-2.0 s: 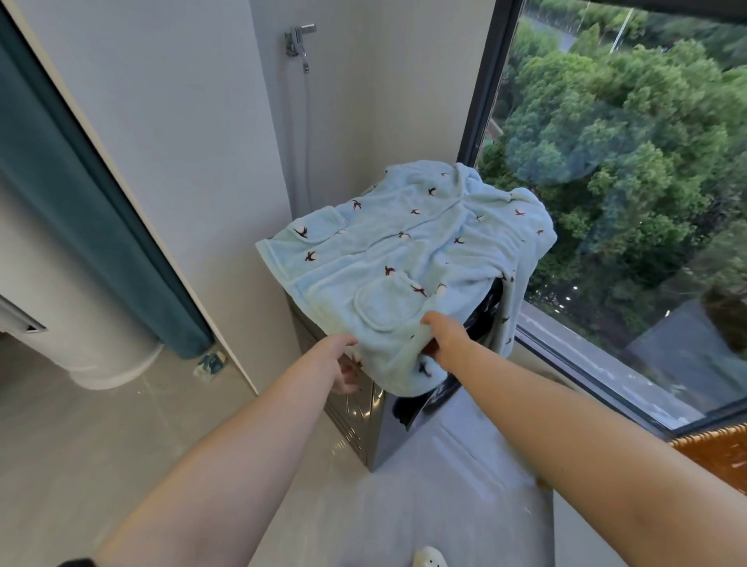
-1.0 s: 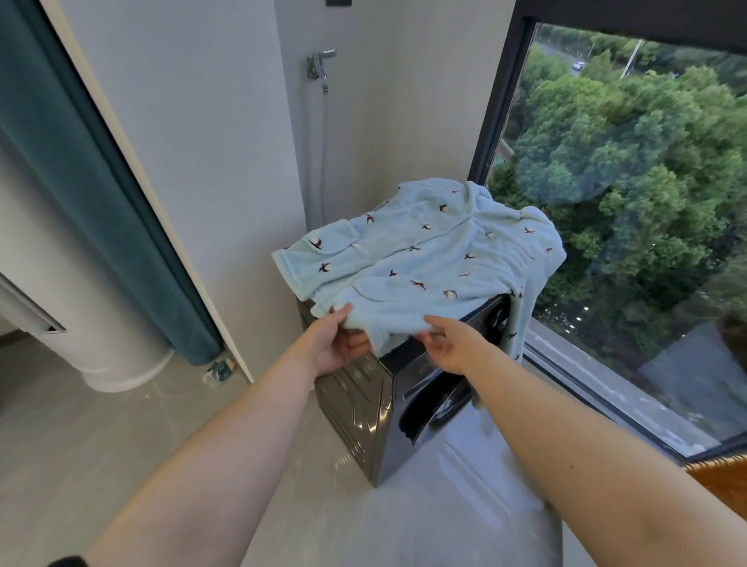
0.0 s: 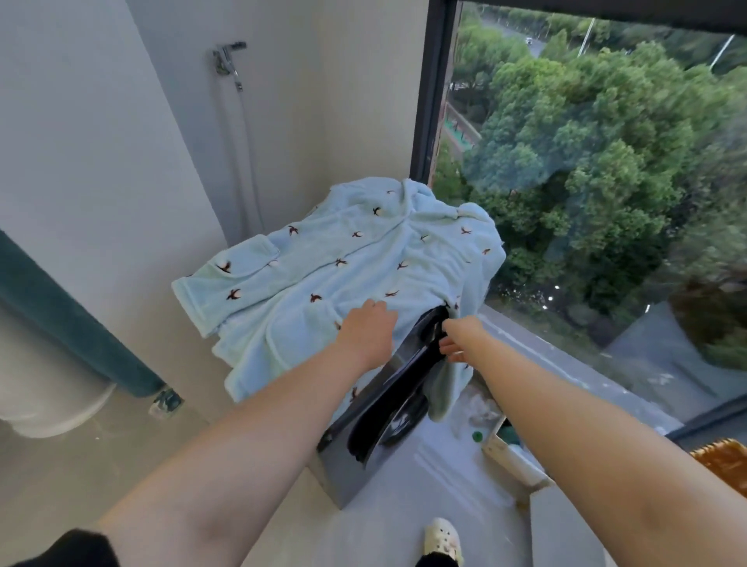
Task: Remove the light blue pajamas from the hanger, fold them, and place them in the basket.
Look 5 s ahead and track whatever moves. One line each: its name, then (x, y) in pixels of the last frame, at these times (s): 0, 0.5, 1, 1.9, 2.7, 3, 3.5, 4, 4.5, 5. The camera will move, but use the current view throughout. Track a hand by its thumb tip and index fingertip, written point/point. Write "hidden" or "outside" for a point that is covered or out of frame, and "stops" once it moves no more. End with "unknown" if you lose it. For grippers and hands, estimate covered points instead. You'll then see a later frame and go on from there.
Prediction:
light blue fleece pajama top: (350, 267) (360, 268) (367, 269) (371, 272) (377, 269) (381, 256) (348, 273) (345, 276) (335, 277) (341, 279)
left hand: (388, 328)/(387, 320) (441, 304)/(432, 276) (443, 319)/(432, 277) (500, 309)/(459, 311) (435, 287)/(444, 286) (439, 301)/(425, 307) (336, 287)/(313, 310) (311, 314)/(295, 328) (281, 286)/(315, 275) (379, 253)/(352, 252)
right hand: (449, 331)/(440, 335) (497, 282)/(502, 278) (499, 303)/(490, 309) (481, 256)/(465, 265) (477, 271)/(452, 251) (454, 228)/(456, 238) (405, 244)/(417, 235) (409, 257)/(417, 250) (401, 276)/(404, 264) (418, 254)/(407, 265)

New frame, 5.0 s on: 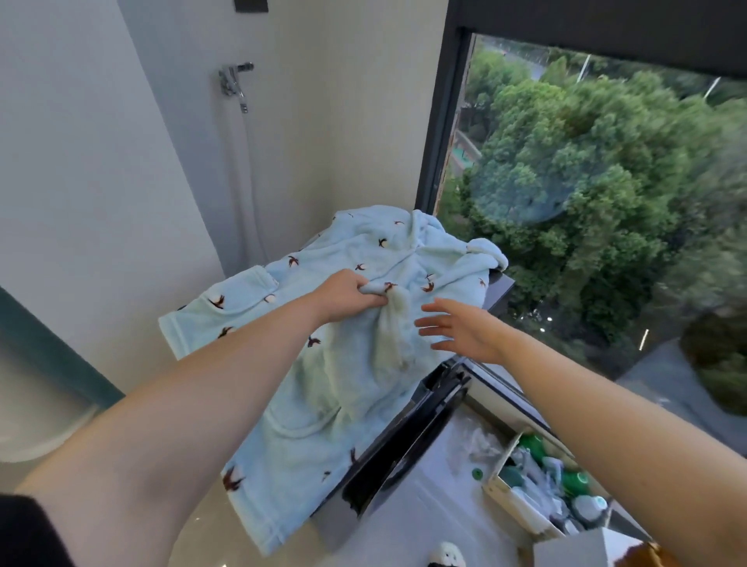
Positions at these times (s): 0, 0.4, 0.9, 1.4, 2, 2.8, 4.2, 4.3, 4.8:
light blue fleece pajama top: (344, 327) (355, 323) (347, 309) (338, 302) (348, 310) (348, 306) (350, 324) stops
left hand: (387, 299)/(357, 299) (450, 264)/(425, 271) (414, 313)/(401, 324) (405, 286)/(405, 307) (398, 270)/(403, 273) (410, 295)/(413, 304) (431, 332)/(414, 305) (431, 333)/(413, 305) (345, 281)/(333, 260)
right hand: (429, 302)/(417, 311) (452, 273)/(443, 275) (466, 272)/(459, 269) (444, 258)/(454, 253) (454, 334)/(437, 332) (456, 326)/(465, 308) (442, 304)/(437, 283) (438, 307)/(432, 284) (394, 257)/(398, 257)

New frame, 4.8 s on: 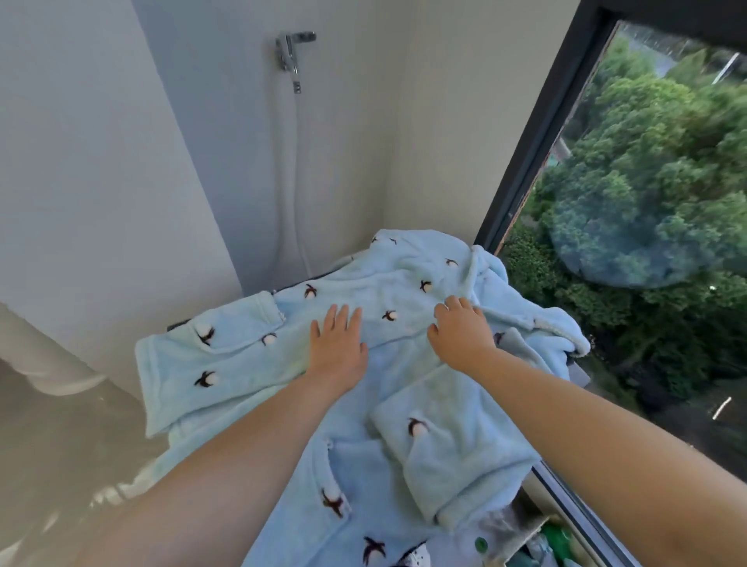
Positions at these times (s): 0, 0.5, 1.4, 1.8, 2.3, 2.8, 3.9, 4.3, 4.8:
light blue fleece pajama top: (368, 380) (368, 380) (368, 358) (373, 352) (378, 334) (359, 359) (414, 300) (420, 301) (437, 293)
left hand: (363, 337)/(355, 304) (385, 295)/(370, 265) (382, 296)/(368, 267) (377, 296)/(363, 282) (378, 296)/(368, 265) (307, 221)/(317, 228) (364, 139)/(369, 138) (419, 130)/(413, 138) (422, 130)/(418, 126)
right hand: (431, 318)/(438, 314) (406, 241)/(412, 226) (383, 205)/(392, 203) (405, 199)/(407, 202) (413, 156)/(417, 162) (392, 305)/(389, 297) (448, 78)/(432, 87) (431, 120)/(436, 128) (449, 47)/(421, 49)

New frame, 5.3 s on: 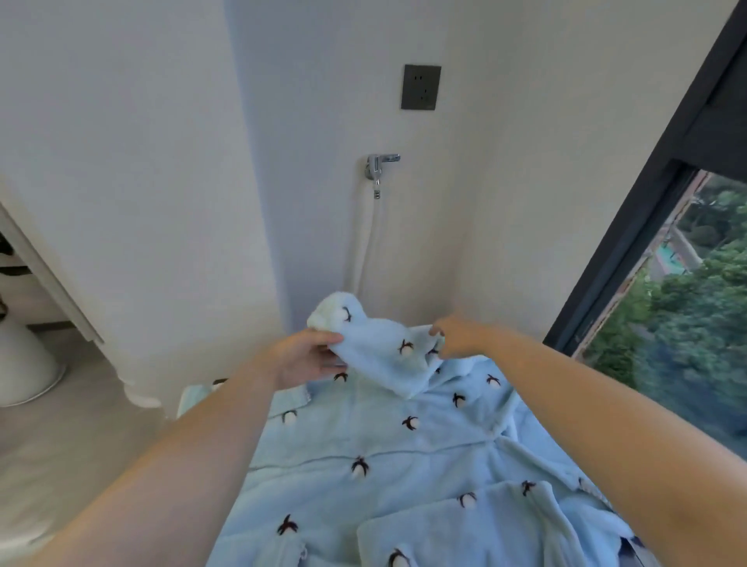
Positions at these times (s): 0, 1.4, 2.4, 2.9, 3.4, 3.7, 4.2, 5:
light blue fleece pajama top: (379, 468) (355, 486) (356, 512) (364, 492) (379, 495) (380, 486) (374, 474) (361, 438)
left hand: (352, 342)/(356, 336) (248, 399)/(262, 408) (305, 407)/(324, 404) (336, 390)/(350, 368) (395, 428)/(400, 394) (394, 418)/(400, 384) (337, 360)/(327, 362) (268, 344)/(270, 335)
right hand: (439, 353)/(438, 340) (471, 391)/(463, 382) (374, 395)/(368, 423) (447, 349)/(448, 338) (437, 403)/(446, 371) (435, 394)/(443, 364) (429, 371)/(421, 362) (436, 329)/(433, 335)

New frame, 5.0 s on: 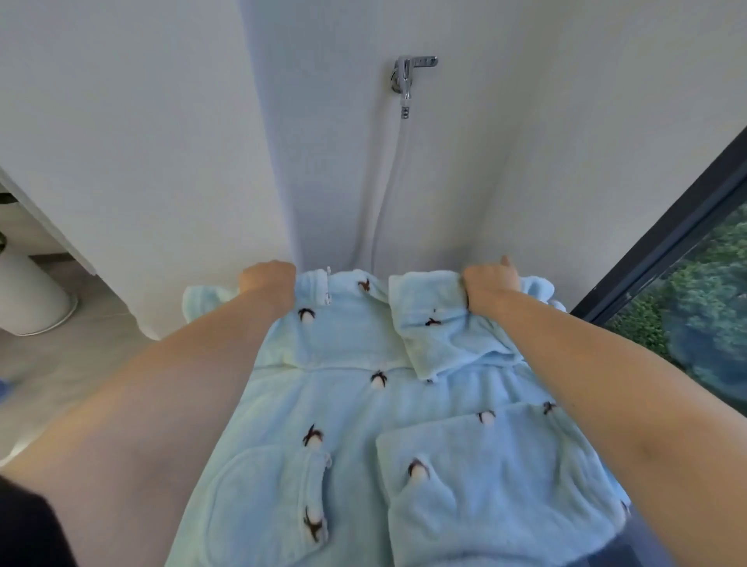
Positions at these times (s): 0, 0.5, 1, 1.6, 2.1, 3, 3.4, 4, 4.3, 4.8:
light blue fleece pajama top: (385, 397) (364, 390) (376, 425) (375, 409) (373, 405) (392, 415) (404, 405) (397, 397) (399, 412) (397, 411)
left hand: (281, 293)/(283, 281) (283, 318)/(286, 307) (271, 472)/(282, 445) (465, 458)/(467, 379) (452, 460)/(456, 395) (564, 448)/(535, 364) (567, 427)/(543, 356) (485, 424)/(487, 376) (409, 354)/(419, 343) (431, 393)/(455, 366)
right hand: (475, 281)/(469, 287) (504, 298)/(500, 276) (532, 424)/(521, 395) (516, 383)/(517, 406) (607, 367)/(606, 374) (614, 366)/(604, 390) (606, 355)/(610, 356) (583, 326)/(583, 314) (535, 402)/(528, 393) (517, 365)/(494, 356)

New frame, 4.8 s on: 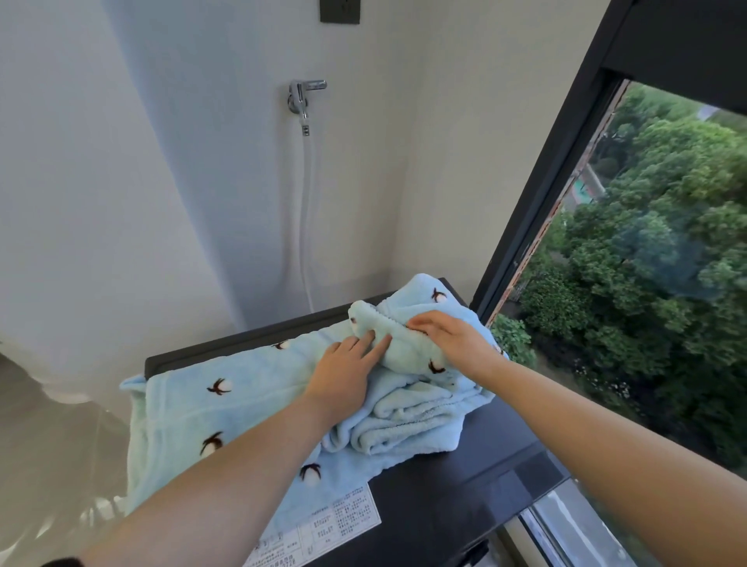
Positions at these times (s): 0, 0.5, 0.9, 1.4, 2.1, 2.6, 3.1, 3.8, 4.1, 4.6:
light blue fleece pajama top: (333, 392) (336, 390) (392, 378) (398, 375) (380, 401) (394, 401) (389, 398) (388, 394) (391, 403) (463, 546)
left hand: (361, 369)/(381, 343) (369, 376)/(388, 334) (393, 372)/(407, 334) (321, 395)/(332, 364) (328, 349)/(333, 354) (368, 320)/(363, 311) (362, 348)/(353, 320) (366, 340)/(325, 361) (369, 350)/(352, 373) (459, 472)/(425, 448)
right hand: (425, 327)/(407, 324) (427, 333)/(441, 350) (462, 276)/(480, 266) (395, 354)/(377, 320) (373, 346)/(382, 341) (417, 330)/(418, 366) (405, 343)/(408, 323) (415, 343)/(442, 369) (417, 358)/(443, 368) (539, 536)/(558, 554)

